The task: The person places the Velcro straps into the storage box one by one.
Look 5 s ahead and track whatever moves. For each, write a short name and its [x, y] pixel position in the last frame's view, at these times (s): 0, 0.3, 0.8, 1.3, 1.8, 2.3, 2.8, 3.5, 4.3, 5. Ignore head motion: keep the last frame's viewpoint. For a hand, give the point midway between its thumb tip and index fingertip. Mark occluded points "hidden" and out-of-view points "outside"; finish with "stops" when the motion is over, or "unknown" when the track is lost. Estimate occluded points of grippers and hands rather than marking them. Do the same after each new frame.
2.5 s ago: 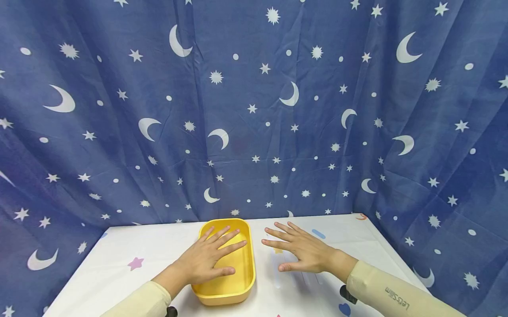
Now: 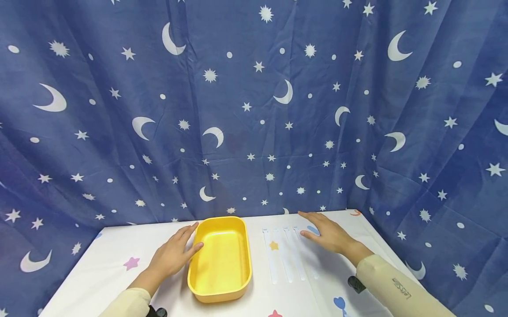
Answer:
left hand: [199, 232] [195, 232] [192, 233] [192, 237] [195, 240] [195, 240] [196, 241] [195, 243] [193, 244] [192, 246]
right hand: [298, 222] [301, 224] [302, 227] [304, 233] [307, 240] [307, 242] [304, 242] [303, 245] stops

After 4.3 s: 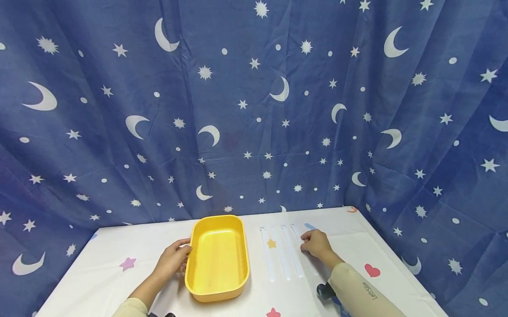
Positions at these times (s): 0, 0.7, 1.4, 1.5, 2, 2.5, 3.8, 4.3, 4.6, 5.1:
white Velcro strap: [303, 252] [303, 252] [303, 251] [304, 251] [305, 250] [306, 250] [305, 252] [302, 251] [301, 250] [293, 249]
right hand: [302, 243] [302, 244] [303, 243] [303, 243] [303, 242] [303, 240] [303, 241] [299, 239] [297, 238] [289, 237]

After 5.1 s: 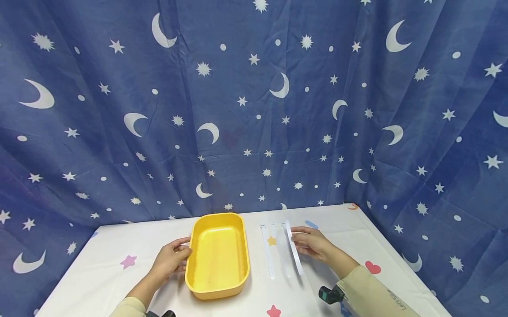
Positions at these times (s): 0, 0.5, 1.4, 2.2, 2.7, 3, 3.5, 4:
white Velcro strap: [294, 247] [287, 248] [277, 249] [261, 248] [254, 248] [249, 248] [242, 249] [235, 251]
right hand: [290, 234] [285, 234] [273, 233] [258, 233] [250, 233] [247, 234] [240, 235] [234, 236]

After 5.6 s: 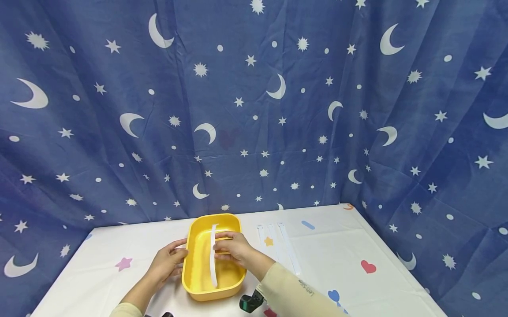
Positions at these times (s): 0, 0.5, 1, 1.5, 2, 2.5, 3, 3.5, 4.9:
white Velcro strap: [213, 255] [208, 258] [203, 260] [201, 262] stops
right hand: [213, 242] [208, 247] [204, 249] [201, 253] [201, 257] [200, 259] [199, 260] [199, 260] [201, 256]

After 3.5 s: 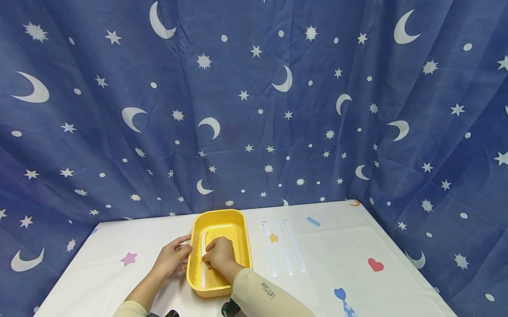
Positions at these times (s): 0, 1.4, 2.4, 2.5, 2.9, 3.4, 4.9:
right hand: [204, 257] [205, 252] [245, 215] [251, 213] [272, 209] [286, 216] [292, 236]

